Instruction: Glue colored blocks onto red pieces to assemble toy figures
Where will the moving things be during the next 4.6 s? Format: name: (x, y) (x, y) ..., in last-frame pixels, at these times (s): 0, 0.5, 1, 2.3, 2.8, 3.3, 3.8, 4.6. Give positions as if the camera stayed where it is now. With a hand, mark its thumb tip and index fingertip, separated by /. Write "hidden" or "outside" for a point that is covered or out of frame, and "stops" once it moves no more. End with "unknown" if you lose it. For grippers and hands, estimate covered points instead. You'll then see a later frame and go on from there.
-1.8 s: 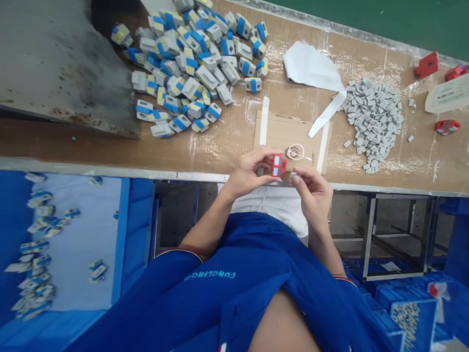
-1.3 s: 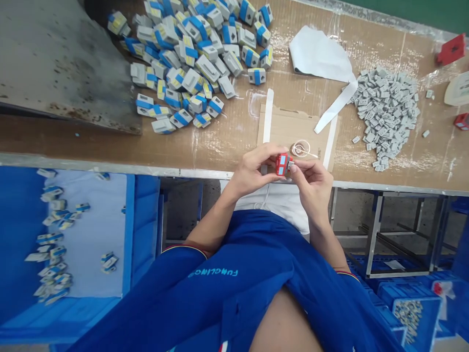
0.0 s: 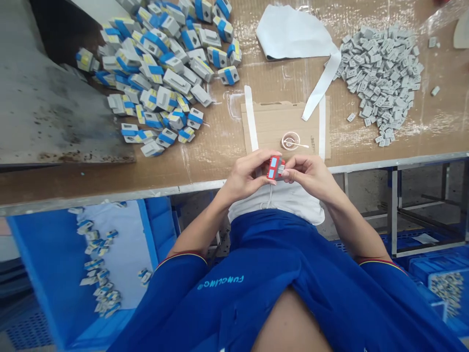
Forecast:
red toy body piece: (276, 168) (278, 168) (275, 167) (276, 173) (273, 171) (275, 167) (275, 168) (263, 169)
left hand: (281, 188)/(283, 156) (280, 185)/(283, 158) (279, 185)/(283, 156) (278, 186)/(284, 165) (276, 183)/(281, 164) (277, 183)/(280, 156) (278, 183)/(280, 167) (267, 184)/(263, 162)
right hand: (275, 175)/(285, 178) (280, 172)/(283, 176) (280, 174)/(282, 180) (279, 180)/(284, 187) (280, 175)/(283, 185) (282, 178)/(280, 183) (279, 179)/(279, 185) (270, 183)/(264, 179)

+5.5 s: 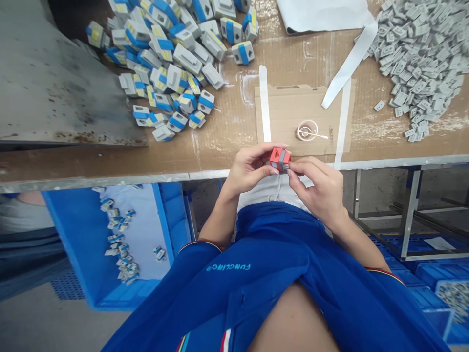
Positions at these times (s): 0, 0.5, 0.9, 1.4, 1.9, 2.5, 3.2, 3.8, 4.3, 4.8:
red toy body piece: (280, 158) (281, 160) (275, 160) (281, 168) (283, 170) (284, 164) (291, 156) stops
thin glue stick applicator: (317, 136) (317, 136) (317, 136) (317, 136) (317, 136) (317, 136) (317, 130) (317, 122) (325, 127) (318, 145)
left hand: (283, 176)/(287, 147) (283, 177)/(287, 155) (278, 175)/(282, 152) (279, 181)/(279, 155) (286, 187)/(289, 163) (293, 182)/(296, 149) (298, 172)/(299, 145) stops
right hand: (289, 170)/(281, 173) (288, 172)/(286, 177) (287, 171)/(282, 174) (282, 179)/(284, 172) (292, 175)/(291, 185) (292, 174)/(284, 178) (317, 132)/(311, 128) (317, 121)/(313, 124) (337, 119)/(336, 125) (326, 144)/(328, 144)

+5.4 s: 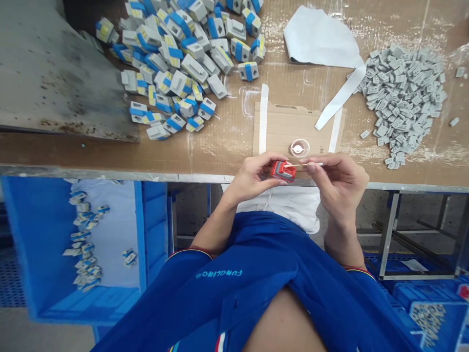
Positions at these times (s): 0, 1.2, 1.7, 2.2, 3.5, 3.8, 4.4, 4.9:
red toy body piece: (284, 171) (283, 169) (282, 170) (281, 172) (194, 200) (209, 215) (255, 199) (260, 197)
thin glue stick applicator: (303, 165) (301, 175) (298, 176) (317, 150) (310, 149) stops
gray, blue and yellow block: (195, 124) (195, 124) (195, 124) (195, 124) (212, 163) (241, 184) (287, 197) (275, 195)
left hand: (288, 189)/(288, 163) (288, 184)/(288, 163) (286, 185)/(289, 163) (286, 190)/(286, 166) (193, 214)/(202, 187) (196, 237)/(225, 199) (247, 214)/(263, 182) (253, 202)/(274, 183)
right hand: (306, 166)/(307, 166) (301, 181)/(300, 182) (298, 178)/(296, 180) (327, 152)/(323, 151) (199, 166)/(220, 155) (240, 194)/(244, 162) (286, 214)/(298, 202) (275, 210)/(282, 187)

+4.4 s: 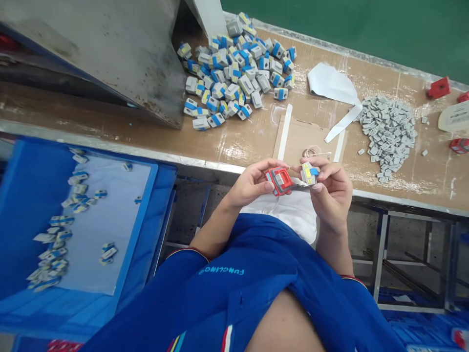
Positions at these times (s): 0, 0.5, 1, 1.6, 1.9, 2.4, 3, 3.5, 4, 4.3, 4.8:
red toy body piece: (279, 181) (285, 177) (281, 178) (286, 176) (294, 184) (293, 185) (284, 181) (283, 180) (284, 182) (284, 188) (286, 187)
gray, blue and yellow block: (310, 174) (300, 172) (296, 176) (297, 163) (302, 168) (300, 167) (291, 164) (296, 164) (298, 167) (298, 170) (300, 172)
left hand: (276, 187)/(284, 171) (283, 176)/(294, 171) (283, 179)/(291, 166) (296, 185)/(295, 152) (297, 197)/(299, 161) (295, 197)/(300, 161) (284, 191)/(287, 161) (275, 189)/(284, 159) (274, 194)/(282, 161) (277, 201)/(282, 165) (279, 201)/(285, 165)
right hand: (309, 185)/(316, 183) (299, 185)/(305, 169) (292, 191)/(296, 174) (290, 191)/(305, 162) (298, 196)/(309, 166) (300, 196)/(301, 164) (287, 191)/(293, 159) (286, 193)/(295, 158) (285, 196)/(298, 160) (287, 200)/(297, 165) (291, 200)/(299, 166)

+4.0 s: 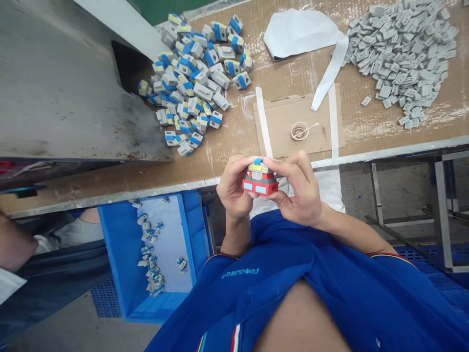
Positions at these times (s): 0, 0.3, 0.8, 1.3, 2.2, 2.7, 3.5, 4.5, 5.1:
left hand: (257, 199)/(255, 159) (261, 206)/(254, 165) (265, 204)/(258, 164) (262, 207)/(256, 166) (259, 201)/(252, 166) (256, 198)/(250, 164) (252, 195)/(247, 163) (260, 191)/(252, 161) (258, 192)/(250, 161)
right hand: (263, 200)/(259, 157) (267, 204)/(259, 165) (273, 201)/(264, 164) (268, 204)/(258, 167) (262, 195)/(253, 163) (259, 191)/(252, 163) (256, 191)/(249, 165) (261, 184)/(254, 162) (260, 187)/(253, 161)

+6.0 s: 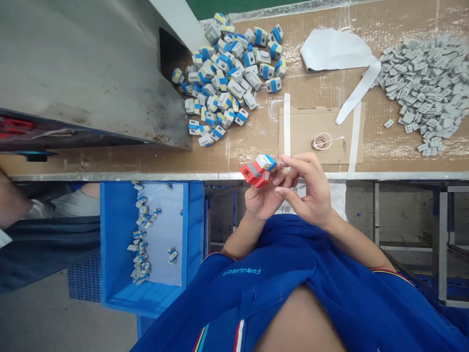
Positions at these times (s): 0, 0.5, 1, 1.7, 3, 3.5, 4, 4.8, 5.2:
red toy body piece: (254, 174) (272, 175) (280, 184) (286, 193) (259, 186) (276, 62) outside stops
small gray grille plate: (267, 169) (268, 167) (280, 176) (284, 184) hidden hidden hidden hidden hidden
gray, blue and yellow block: (267, 162) (275, 160) (280, 167) (285, 174) (256, 166) hidden hidden hidden hidden
left hand: (261, 179)/(278, 166) (260, 183)/(269, 159) (281, 196)/(275, 162) (290, 197)/(280, 167) (240, 183)/(275, 164) unknown
right hand: (274, 190)/(277, 160) (273, 194)/(278, 157) (285, 196)/(281, 161) (293, 201)/(288, 168) (361, 162)/(358, 156) (355, 151)/(346, 150) (353, 149)/(348, 147) (351, 154)/(346, 153) (353, 153)/(348, 153)

